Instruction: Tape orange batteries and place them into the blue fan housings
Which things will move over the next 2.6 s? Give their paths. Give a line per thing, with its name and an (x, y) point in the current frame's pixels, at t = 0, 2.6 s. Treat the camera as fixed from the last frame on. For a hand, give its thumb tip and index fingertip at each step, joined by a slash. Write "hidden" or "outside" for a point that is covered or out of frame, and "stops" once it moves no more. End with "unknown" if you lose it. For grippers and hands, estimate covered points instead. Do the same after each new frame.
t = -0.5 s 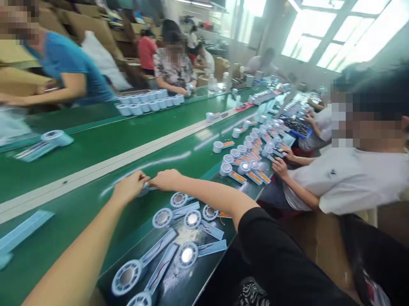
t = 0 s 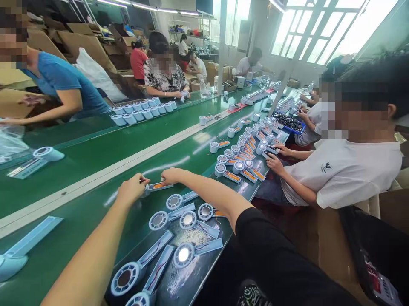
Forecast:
right hand: (164, 184)/(165, 180) outside

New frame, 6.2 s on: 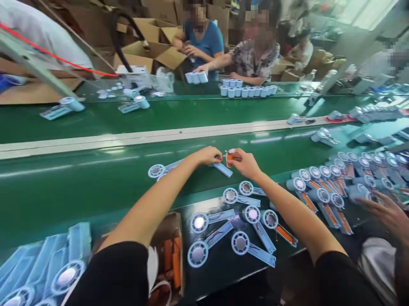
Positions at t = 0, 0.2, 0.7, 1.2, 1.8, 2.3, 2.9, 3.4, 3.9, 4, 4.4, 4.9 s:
white tape roll: (152, 268) (152, 268) (137, 276) (119, 285) outside outside outside outside outside outside outside outside
orange battery: (229, 159) (228, 162) hidden hidden (257, 154) stops
orange battery: hidden hidden hidden hidden hidden hidden (132, 260) (138, 302) (179, 266) (199, 266) (303, 215) (304, 265)
blue fan housing: (219, 166) (219, 165) (214, 157) (230, 153) (249, 149) stops
left hand: (220, 162)/(218, 161) (219, 160)/(218, 161) (228, 157)/(225, 157) (107, 292)/(121, 256) outside outside outside outside outside/(144, 302) outside/(152, 299) outside/(144, 305) (203, 192)/(201, 179)
right hand: (226, 160)/(226, 152) (226, 165)/(224, 160) (224, 170)/(226, 174) unknown

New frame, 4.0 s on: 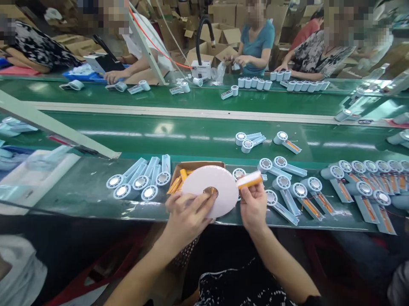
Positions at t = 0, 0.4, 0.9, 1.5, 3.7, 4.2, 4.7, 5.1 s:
white tape roll: (210, 191) (203, 197) (204, 187) (204, 176) hidden hidden (155, 179) (153, 183)
orange battery: (250, 181) (334, 160) (324, 226) (342, 232) (319, 155) stops
blue fan housing: (252, 144) (252, 144) (252, 144) (260, 148) (311, 150) stops
left hand: (212, 210)/(217, 194) (197, 219)/(204, 205) (245, 157)/(243, 151) (265, 152)/(265, 151) unknown
right hand: (241, 185)/(243, 173) (326, 166)/(331, 158) (330, 231)/(328, 217) (346, 238)/(345, 223) (286, 161)/(285, 159) unknown

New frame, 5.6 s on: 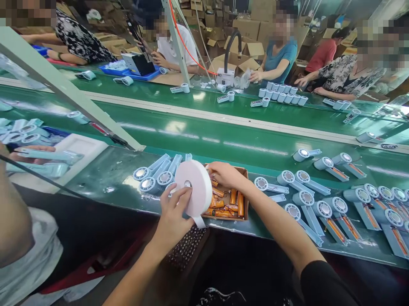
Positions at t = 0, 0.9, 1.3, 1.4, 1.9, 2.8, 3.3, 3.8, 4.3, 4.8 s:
white tape roll: (192, 187) (238, 201) (245, 195) (245, 196) (210, 195) (212, 188) (212, 188) (212, 188) (206, 196) (198, 203)
orange battery: (214, 182) (256, 192) (269, 182) (271, 182) (358, 219) (320, 179) (285, 164) (291, 162) (298, 160) (298, 160)
blue fan housing: (305, 154) (305, 154) (305, 154) (305, 154) (305, 154) (274, 159) (281, 160) (289, 150) (290, 156) (290, 156)
left hand: (188, 207)/(193, 191) (223, 210)/(241, 203) (240, 208)/(248, 193) (243, 213)/(249, 197) (207, 216)/(209, 191) (276, 159)/(277, 159) (289, 157)/(285, 154) (253, 168)/(250, 164) (196, 213)/(209, 197) (193, 224)/(196, 208)
right hand: (211, 175)/(207, 177) (265, 197)/(263, 200) (280, 185)/(273, 180) (279, 189)/(275, 182) (379, 234)/(389, 222) (341, 178)/(347, 175) (291, 164)/(287, 161) (297, 160)/(293, 160) (252, 189)/(250, 178) (242, 211)/(237, 210)

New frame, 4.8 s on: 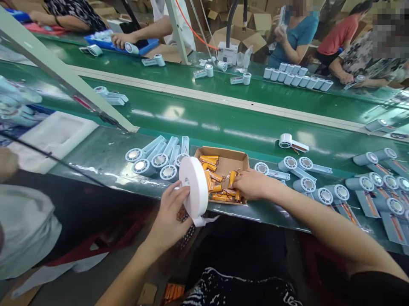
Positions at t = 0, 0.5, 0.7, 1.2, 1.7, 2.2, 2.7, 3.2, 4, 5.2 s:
white tape roll: (194, 185) (206, 192) (215, 192) (251, 221) (205, 181) (205, 181) (205, 181) (205, 181) (198, 185) (174, 203)
orange battery: (233, 179) (247, 178) (243, 187) (286, 168) (346, 171) (324, 162) hidden hidden (308, 139) (308, 139)
blue fan housing: (295, 167) (295, 167) (295, 167) (295, 167) (295, 167) (280, 149) (281, 152) (280, 152) (301, 143) (301, 143)
left hand: (189, 206)/(191, 190) (192, 210)/(209, 196) (200, 208)/(220, 198) (238, 232)/(256, 229) (276, 183)/(281, 173) (285, 156)/(283, 152) (288, 148)/(284, 145) unknown
right hand: (240, 195)/(236, 195) (252, 188)/(245, 183) (246, 195)/(244, 197) (313, 176)/(299, 163) (375, 180)/(384, 163) (348, 164)/(348, 157) (292, 153)/(289, 152) (288, 151)/(288, 152) (223, 224)/(223, 215) (220, 181)/(216, 180)

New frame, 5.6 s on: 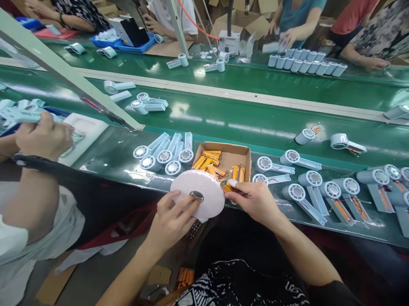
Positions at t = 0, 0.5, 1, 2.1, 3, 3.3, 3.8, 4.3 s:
white tape roll: (197, 195) (214, 184) (255, 194) (216, 171) stops
orange battery: (228, 189) (258, 177) (307, 192) (397, 217) (301, 141) hidden hidden hidden
blue fan housing: (299, 160) (299, 160) (299, 160) (294, 149) (294, 144) (290, 144) (299, 146) (298, 137)
left hand: (192, 210)/(200, 202) (224, 203)/(220, 186) (252, 210)/(258, 195) (288, 155)/(287, 151) (293, 144)/(291, 137) (293, 141)/(291, 134) (300, 145)/(297, 138) (292, 142)/(287, 133)
right hand: (225, 194)/(227, 193) (261, 176)/(264, 167) (304, 195)/(307, 188) (392, 217)/outside (302, 147)/(300, 144) (292, 150)/(292, 146) (296, 153)/(298, 149) (285, 157)/(286, 150)

